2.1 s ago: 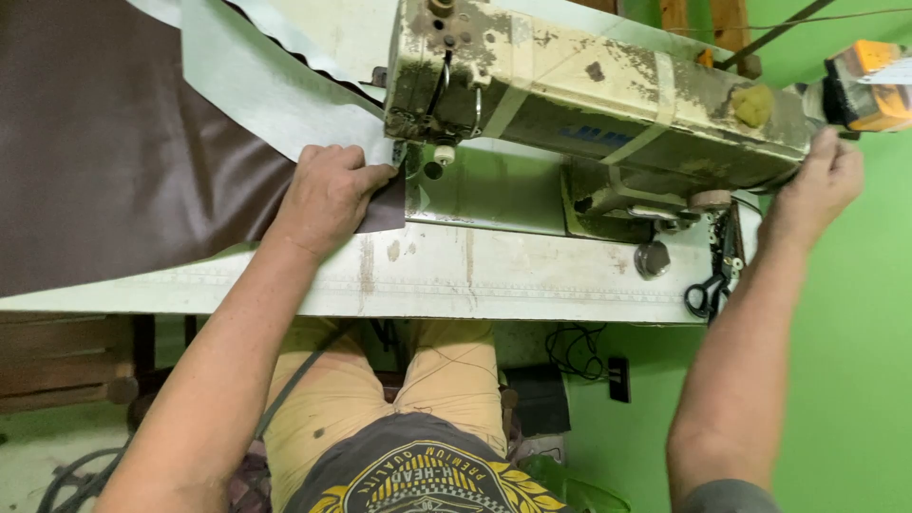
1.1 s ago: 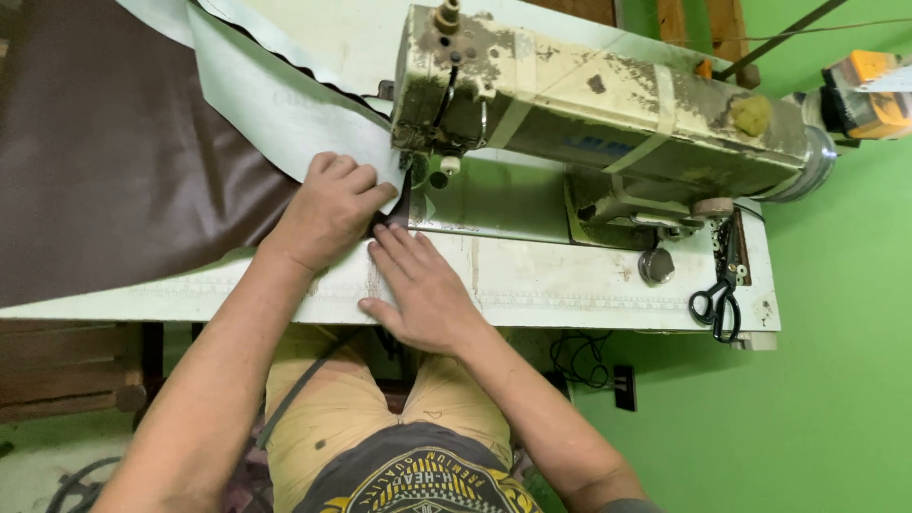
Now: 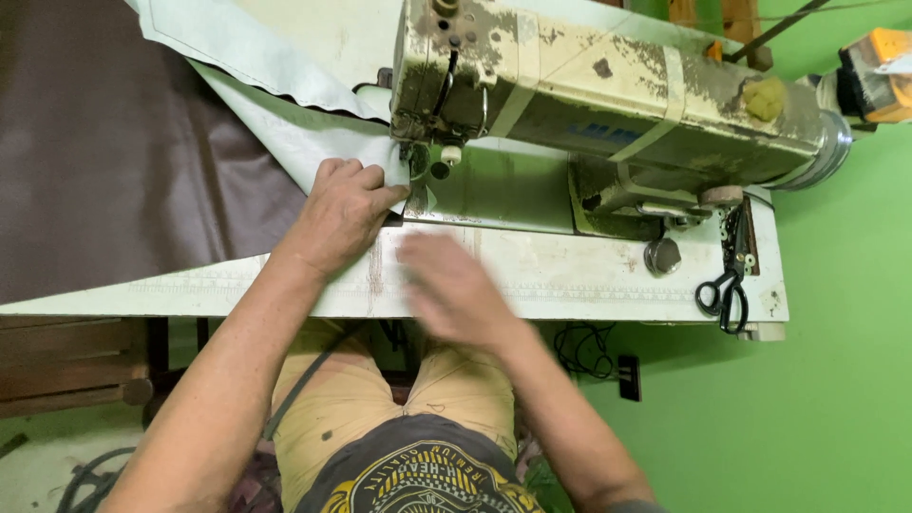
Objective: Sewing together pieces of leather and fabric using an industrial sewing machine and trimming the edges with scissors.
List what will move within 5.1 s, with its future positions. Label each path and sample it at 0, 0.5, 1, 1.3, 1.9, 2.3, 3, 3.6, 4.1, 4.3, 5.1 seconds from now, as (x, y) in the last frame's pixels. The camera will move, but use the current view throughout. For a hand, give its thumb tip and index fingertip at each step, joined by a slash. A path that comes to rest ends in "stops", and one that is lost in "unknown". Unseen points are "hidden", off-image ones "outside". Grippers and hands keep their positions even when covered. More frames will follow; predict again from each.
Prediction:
brown leather piece with pale fabric-backed strip: (192, 140) (201, 137) (207, 135) (210, 130) (214, 131) (208, 127) (200, 125) stops
left hand: (395, 193)/(402, 196) (392, 198)/(408, 186) (382, 180)/(410, 171) (390, 174)/(409, 169) (403, 174)/(393, 178) (394, 191)/(392, 175) (392, 194)/(388, 158) (392, 206)/(389, 179) (385, 177)/(383, 173) (384, 173)/(381, 170) (379, 185)/(386, 180)
right hand: (411, 289)/(391, 258) (861, 131)/(854, 158) (839, 136)/(823, 143) (840, 141)/(822, 149) (832, 159)/(813, 160) (752, 227)/(736, 217) (398, 197)/(404, 172) (405, 193)/(396, 188) (402, 192)/(398, 183) (399, 199)/(395, 185) (480, 224)/(475, 206)

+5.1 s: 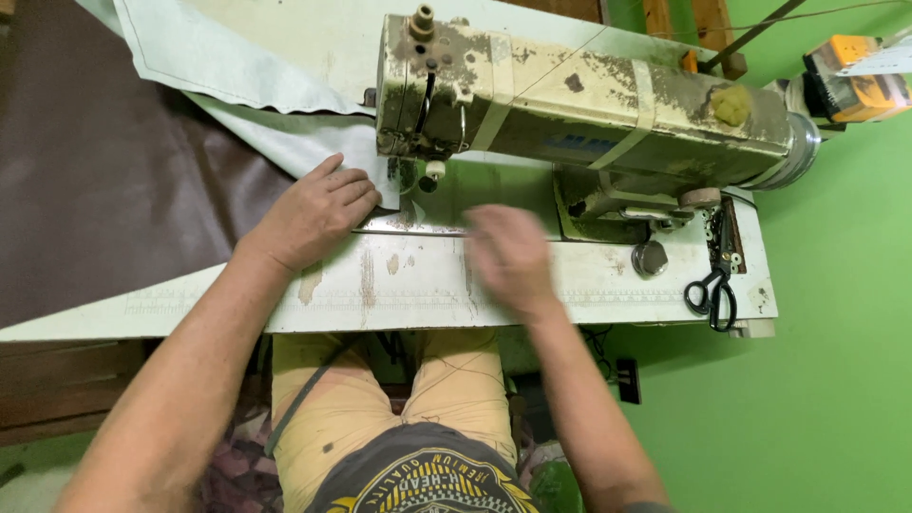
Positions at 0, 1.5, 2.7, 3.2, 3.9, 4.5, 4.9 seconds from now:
brown leather piece with pale fabric-backed strip: (192, 148) (200, 139) (191, 130) (186, 133) (190, 128) (191, 132) (166, 125)
left hand: (369, 202)/(376, 196) (363, 182)/(378, 173) (348, 174)/(380, 164) (345, 177)/(379, 164) (341, 180)/(369, 161) (334, 183)/(365, 163) (311, 191)/(334, 172)
right hand: (467, 235)/(461, 218) (622, 241)/(650, 213) (810, 139)/(796, 160) (806, 156)/(788, 171) (823, 137)/(808, 159) (815, 158)/(786, 173) (795, 102)/(797, 132)

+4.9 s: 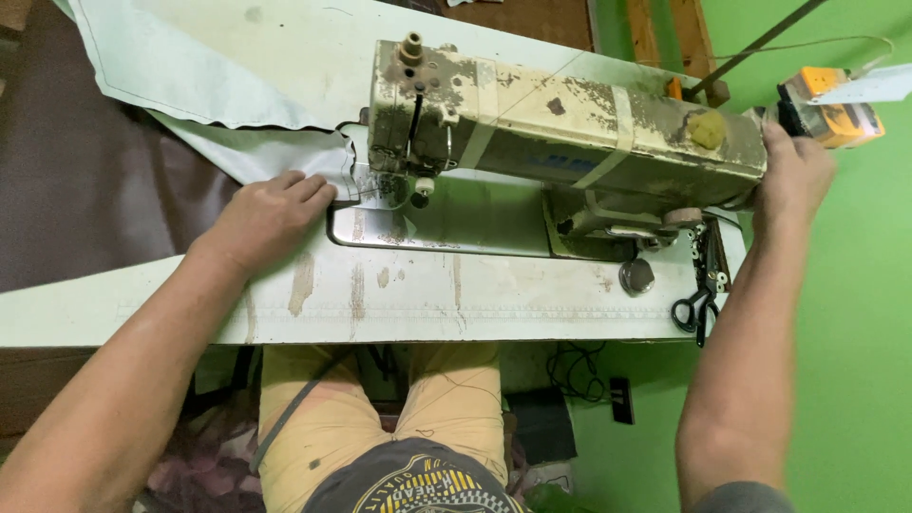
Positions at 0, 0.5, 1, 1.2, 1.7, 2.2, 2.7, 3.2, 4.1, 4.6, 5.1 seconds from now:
brown leather piece with pale fabric-backed strip: (164, 145) (97, 192) (85, 205) (84, 210) (86, 211) (84, 215) (88, 213) (126, 248) (172, 331) (295, 401) (481, 345)
black scissors: (698, 296) (698, 296) (698, 296) (698, 296) (704, 299) (483, 356) (378, 310) (486, 339) (717, 279) (712, 296) (712, 296)
left hand: (303, 209)/(326, 190) (248, 263)/(277, 237) (273, 261)/(304, 236) (264, 255)/(320, 236) (310, 250)/(313, 247) (297, 243)/(305, 252) (306, 253)/(310, 251) (418, 399)/(418, 361) (244, 207)/(278, 227) (592, 372)/(583, 374) (446, 313)/(439, 324)
right hand: (769, 128)/(772, 155) (775, 129)/(762, 145) (775, 192)/(752, 208) (721, 249)/(738, 256) (694, 307)/(700, 322) (512, 411)/(489, 355) (388, 342)/(387, 321) (497, 386)/(488, 340) (702, 298)/(708, 313) (564, 472)/(587, 308) (552, 225)/(545, 214)

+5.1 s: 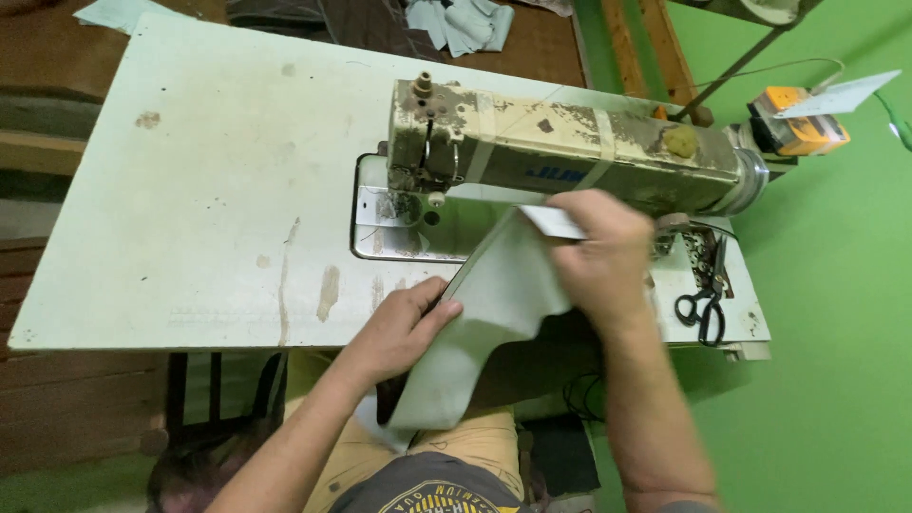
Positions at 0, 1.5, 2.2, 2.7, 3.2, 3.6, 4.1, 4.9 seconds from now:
brown leather piece with pale fabric-backed strip: (492, 328) (488, 286) (493, 285) (507, 283) stops
left hand: (460, 302)/(453, 315) (392, 246)/(385, 273) (395, 246)/(387, 274) (383, 217)/(385, 209) (387, 211)/(389, 215) (388, 225)/(388, 227) (385, 226)/(387, 223) (381, 223)/(380, 223)
right hand: (549, 219)/(541, 209) (447, 237)/(454, 225) (433, 224)/(446, 199) (430, 245)/(450, 254) (431, 245)/(452, 258) (433, 247)/(453, 260) (432, 247)/(421, 232) (430, 248)/(393, 221)

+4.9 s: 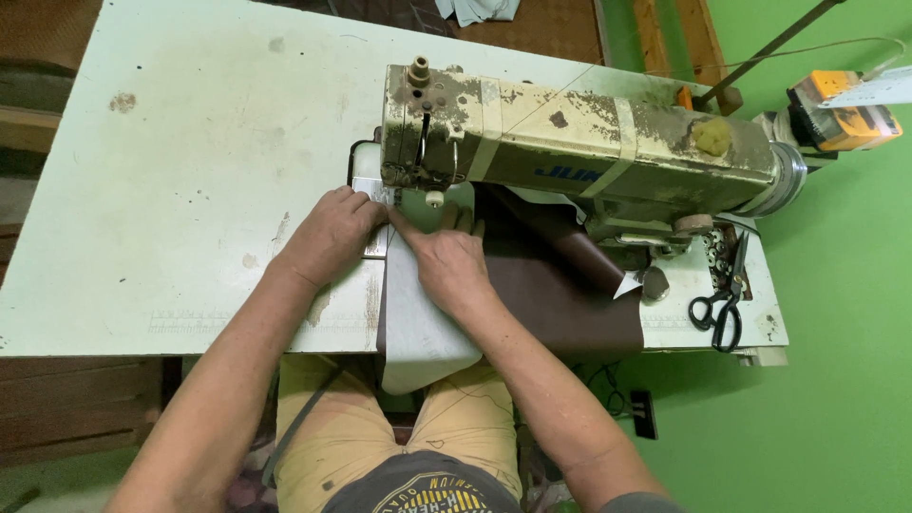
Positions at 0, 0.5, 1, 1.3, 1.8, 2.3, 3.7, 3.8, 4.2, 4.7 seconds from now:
brown leather piece with pale fabric-backed strip: (513, 282) (514, 279) (516, 282) (514, 280) (505, 281) (496, 295) (503, 304) (505, 304) (505, 296) (507, 277)
left hand: (378, 215)/(377, 215) (369, 205)/(367, 210) (359, 175)/(355, 172) (363, 353)/(354, 358) (400, 378)/(407, 394) (410, 384)/(417, 379) (383, 310)/(431, 290) (388, 309)/(430, 292) (394, 305)/(431, 292) (387, 298)/(433, 283)
right hand: (430, 245)/(390, 215) (430, 247)/(393, 217) (433, 246)/(435, 241) (443, 255)/(434, 232) (464, 318)/(478, 274) (479, 387)/(453, 363) (457, 396)/(447, 385) (469, 417)/(480, 427) (820, 182)/(806, 209) (758, 220)/(743, 217)

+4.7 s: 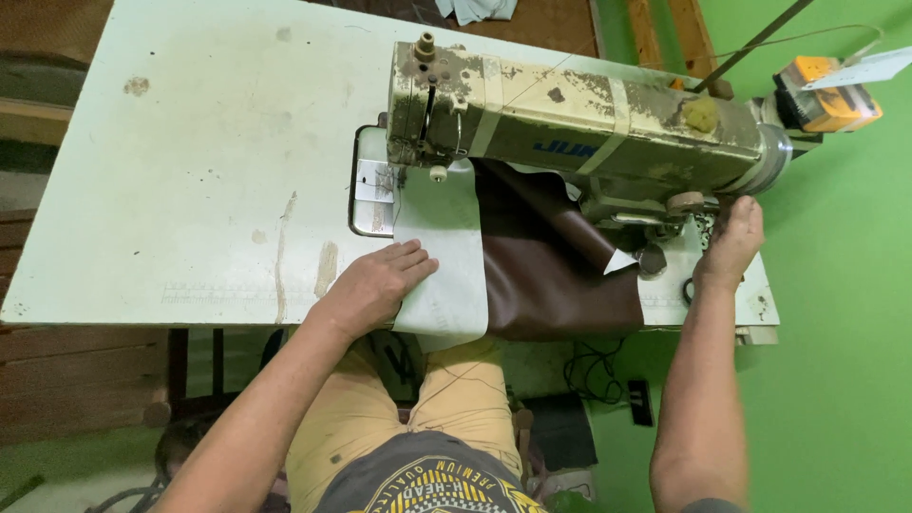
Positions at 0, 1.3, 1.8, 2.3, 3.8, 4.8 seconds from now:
brown leather piece with pale fabric-backed strip: (506, 256) (493, 250) (492, 254) (491, 253) (493, 248) (489, 235)
left hand: (391, 277)/(435, 262) (403, 229)/(436, 209) (409, 267)/(426, 251) (408, 267)/(425, 252) (414, 257)/(422, 250) (418, 249)/(427, 239)
right hand: (746, 199)/(732, 197) (769, 177)/(753, 177) (488, 317)/(488, 278) (525, 292)/(506, 275) (531, 285)/(508, 268) (519, 259)/(500, 241)

